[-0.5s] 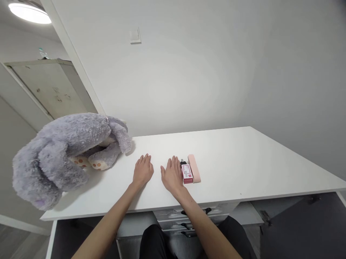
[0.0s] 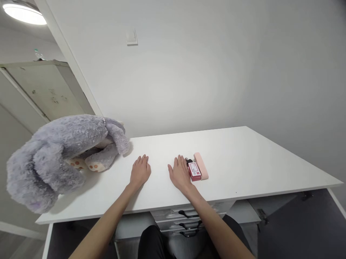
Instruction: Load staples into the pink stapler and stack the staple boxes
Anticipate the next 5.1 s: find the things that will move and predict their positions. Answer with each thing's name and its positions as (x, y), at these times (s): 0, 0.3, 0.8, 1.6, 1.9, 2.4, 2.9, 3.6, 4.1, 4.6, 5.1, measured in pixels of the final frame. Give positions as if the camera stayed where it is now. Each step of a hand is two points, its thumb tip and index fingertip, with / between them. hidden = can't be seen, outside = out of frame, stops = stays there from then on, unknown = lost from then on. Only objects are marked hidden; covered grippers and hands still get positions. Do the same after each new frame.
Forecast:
pink stapler: (201, 165) (209, 163) (230, 157) (232, 157) stops
black binder clip: (189, 160) (196, 159) (216, 154) (219, 154) stops
red and white staple box: (195, 169) (203, 167) (224, 161) (227, 161) stops
red and white staple box: (196, 177) (204, 174) (226, 168) stops
red and white staple box: (196, 180) (204, 176) (226, 170) stops
left hand: (146, 164)/(148, 157) (147, 163)/(148, 157) (147, 163)/(148, 157) (147, 164)/(148, 157) (148, 164)/(148, 157) (148, 163)/(148, 157) (148, 163)/(148, 158) (147, 164)/(147, 158) (146, 164)/(147, 158) (147, 167)/(147, 160) (149, 175)/(148, 165)
right hand: (170, 165)/(176, 158) (178, 163)/(183, 156) (199, 157)/(201, 152) (203, 155)/(206, 151) (199, 158)/(201, 152) (197, 160)/(198, 154) (197, 160)/(198, 154) (197, 159)/(197, 153) (196, 160)/(197, 153) (195, 162)/(196, 154) (191, 174)/(193, 162)

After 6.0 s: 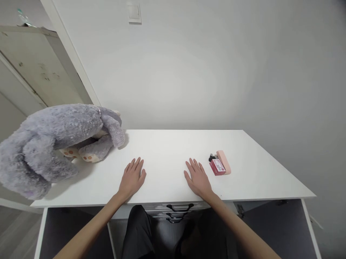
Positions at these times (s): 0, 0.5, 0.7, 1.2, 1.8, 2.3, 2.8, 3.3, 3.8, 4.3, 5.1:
pink stapler: (224, 162) (224, 162) (224, 162) (224, 162) (222, 162) (217, 161) (195, 164) (185, 167) stops
black binder clip: (212, 158) (212, 158) (212, 158) (212, 158) (212, 158) (212, 158) (185, 161) (171, 162) stops
red and white staple box: (218, 165) (218, 165) (218, 165) (218, 165) (218, 165) (213, 166) (192, 172) (182, 177) (177, 176) (136, 163) (145, 161)
red and white staple box: (220, 173) (220, 173) (220, 173) (220, 173) (220, 173) (210, 170) (189, 176) (179, 180) (173, 178) (133, 168) (137, 164)
red and white staple box: (220, 175) (220, 175) (220, 175) (220, 175) (220, 175) (208, 170) (187, 177) (178, 180) (155, 175) (131, 170) (128, 169)
left hand: (143, 171)/(144, 161) (143, 173)/(143, 163) (145, 179)/(144, 166) (144, 184)/(143, 171) (144, 184)/(144, 171) (144, 184)/(144, 172) (144, 185)/(144, 172) (158, 186)/(158, 173) (179, 185)/(172, 164) (139, 168)/(129, 163) (133, 169)/(125, 162)
right hand: (186, 172)/(186, 162) (185, 173)/(185, 164) (185, 176)/(184, 166) (227, 175)/(233, 165) (228, 165)/(229, 162) (220, 164)/(220, 162) (198, 169)/(198, 165) (193, 173)/(191, 167) stops

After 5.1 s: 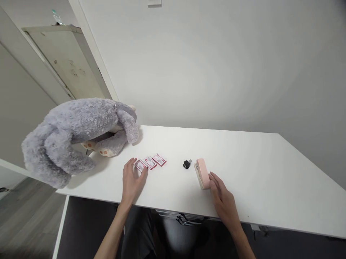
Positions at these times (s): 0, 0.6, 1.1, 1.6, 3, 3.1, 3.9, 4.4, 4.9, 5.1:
pink stapler: (203, 173) (203, 173) (203, 173) (203, 173) (196, 184) (197, 184) (205, 182) stops
black binder clip: (187, 164) (188, 165) (161, 153) stops
left hand: (145, 167)/(138, 159) (186, 174)/(193, 162) (172, 164)/(169, 150) (179, 169)/(184, 159) (192, 187)/(182, 189) (193, 188)/(182, 190) (200, 190)/(199, 184) (194, 188)/(200, 188) (192, 189)/(196, 189) (193, 188)/(197, 189)
right hand: (212, 182)/(210, 174) (213, 181)/(210, 173) (212, 182)/(210, 174) (205, 184)/(206, 173) (197, 187)/(198, 182) (198, 186)/(199, 181) (207, 182)/(205, 176) (206, 184)/(203, 178) stops

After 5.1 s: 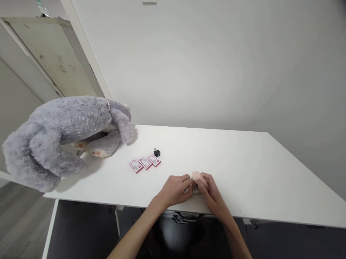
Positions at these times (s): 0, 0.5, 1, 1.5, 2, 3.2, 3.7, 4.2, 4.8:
pink stapler: (198, 181) (197, 181) (196, 174) (181, 159) (164, 147) stops
red and white staple box: (154, 160) (154, 160) (154, 160) (154, 160) (154, 160) (158, 164) (173, 176) (173, 181) (168, 174)
left hand: (188, 187)/(192, 187) (179, 177)/(181, 176) (177, 173)/(180, 172) (177, 175)/(180, 174) (174, 171)/(175, 169) (161, 167)/(155, 157) (176, 188)/(171, 168) (170, 179)/(170, 169) (167, 174)/(161, 169)
right hand: (200, 183)/(198, 178) (200, 182)/(198, 177) (202, 179)/(199, 168) (186, 165)/(186, 153) (181, 156)/(176, 157) (178, 175)/(178, 180) (175, 180)/(176, 183) (176, 180)/(177, 186) (179, 174)/(176, 179)

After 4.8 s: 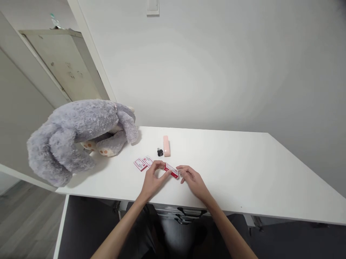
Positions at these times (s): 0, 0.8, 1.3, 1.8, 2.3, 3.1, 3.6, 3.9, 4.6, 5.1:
red and white staple box: (171, 170) (175, 171) (173, 169) (173, 169) (176, 173) (136, 171) (139, 168) stops
left hand: (170, 170)/(165, 166) (173, 175)/(169, 174) (170, 171)/(164, 172) (171, 172)/(167, 164) (178, 184)/(174, 162) (140, 177)/(129, 162) (143, 174)/(132, 160) (156, 180)/(149, 186) (163, 181)/(155, 185) (163, 178)/(155, 183)
right hand: (182, 171)/(179, 175) (183, 171)/(181, 173) (185, 169)/(183, 170) (183, 170)/(182, 169) (179, 177)/(179, 171) (178, 176)/(177, 173) (179, 175)/(177, 173) (184, 179)/(181, 179) (192, 180)/(189, 181) (193, 178)/(189, 182)

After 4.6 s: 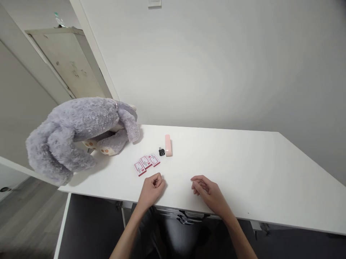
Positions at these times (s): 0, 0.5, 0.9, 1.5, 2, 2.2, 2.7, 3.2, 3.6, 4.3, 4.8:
pink stapler: (168, 145) (168, 145) (168, 145) (168, 145) (168, 145) (168, 145) (168, 145) (168, 145) (166, 143) (187, 162) (206, 174)
left hand: (164, 182)/(155, 186) (164, 179)/(155, 184) (164, 178)/(156, 184) (164, 184)/(157, 190) (164, 183)/(157, 189) (164, 181)/(157, 188) (165, 179)/(158, 187) (168, 167)/(165, 168) (170, 145)/(160, 137) (188, 169)/(185, 158) (196, 183)/(198, 174)
right hand: (194, 182)/(191, 182) (195, 180)/(191, 183) (195, 180)/(191, 183) (193, 180)/(191, 181) (193, 179)/(191, 180) (192, 179)/(190, 181) (192, 179)/(189, 181) (193, 179)/(189, 180) (194, 179)/(189, 180) (200, 175)/(198, 165) (207, 176)/(204, 168)

